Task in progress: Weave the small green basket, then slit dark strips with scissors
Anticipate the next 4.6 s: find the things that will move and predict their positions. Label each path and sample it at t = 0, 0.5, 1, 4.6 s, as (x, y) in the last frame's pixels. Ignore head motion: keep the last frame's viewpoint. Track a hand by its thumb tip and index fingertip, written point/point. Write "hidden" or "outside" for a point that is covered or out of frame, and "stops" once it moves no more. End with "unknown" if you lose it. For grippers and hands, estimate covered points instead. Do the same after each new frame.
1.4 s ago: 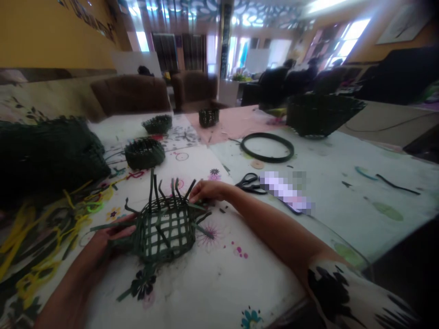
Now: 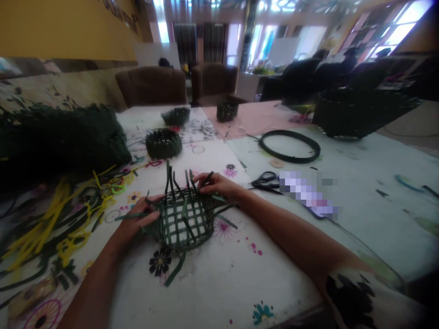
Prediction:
small unfinished green woven basket: (186, 220) (187, 224) (187, 225) (167, 198)
right hand: (201, 193)/(194, 183) (200, 196)/(193, 189) (201, 196)/(194, 189) (191, 219)/(182, 208)

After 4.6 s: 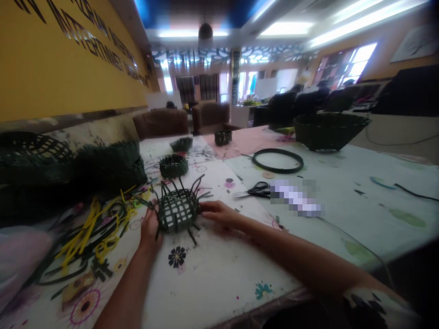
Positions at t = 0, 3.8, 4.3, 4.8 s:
small unfinished green woven basket: (178, 210) (177, 198) stops
right hand: (200, 216)/(192, 210) (279, 166)/(280, 161) (279, 161)/(280, 156) (280, 149)/(281, 146)

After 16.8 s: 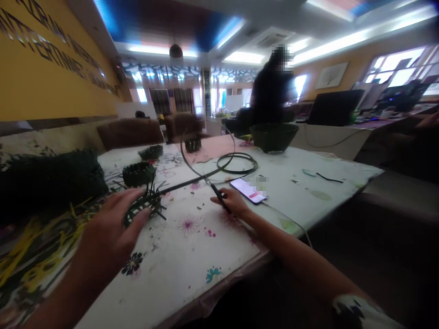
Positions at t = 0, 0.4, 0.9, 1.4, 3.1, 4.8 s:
small unfinished green woven basket: (143, 205) (143, 205) (143, 205) (143, 205) (143, 205) (163, 188)
black-handled scissors: (217, 194) (221, 192) (220, 190) (220, 189) (200, 216) (204, 184)
long dark green strip: (177, 186) (193, 183) (193, 186) (191, 188) (215, 242) (185, 247)
left hand: (157, 200)/(155, 188) (191, 181)/(190, 185) (196, 184)/(194, 188) (196, 184)/(195, 189) (217, 239)/(226, 248) (154, 202)/(153, 196)
right hand: (211, 198)/(217, 199) (212, 200)/(217, 200) (214, 196)/(216, 197) (214, 194)/(221, 200) outside/(126, 316) (208, 170)/(204, 182)

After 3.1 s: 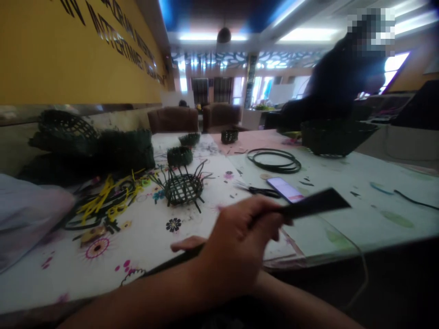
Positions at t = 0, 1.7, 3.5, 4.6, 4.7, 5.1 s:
small unfinished green woven basket: (184, 188) (202, 170) (208, 161) stops
black-handled scissors: (261, 191) (244, 172) (256, 189) stops
long dark green strip: (274, 216) (219, 224) (164, 139) (178, 189) (170, 189) (191, 171)
left hand: (278, 213)/(286, 222) (193, 181)/(192, 175) (141, 77)/(149, 80) (178, 169)/(179, 172) (167, 167)/(168, 170) (178, 178)/(191, 183)
right hand: (189, 267)/(178, 254) (251, 159)/(244, 170) (169, 217)/(168, 225) (181, 186)/(180, 198) (171, 207)/(172, 216) (188, 184)/(188, 190)

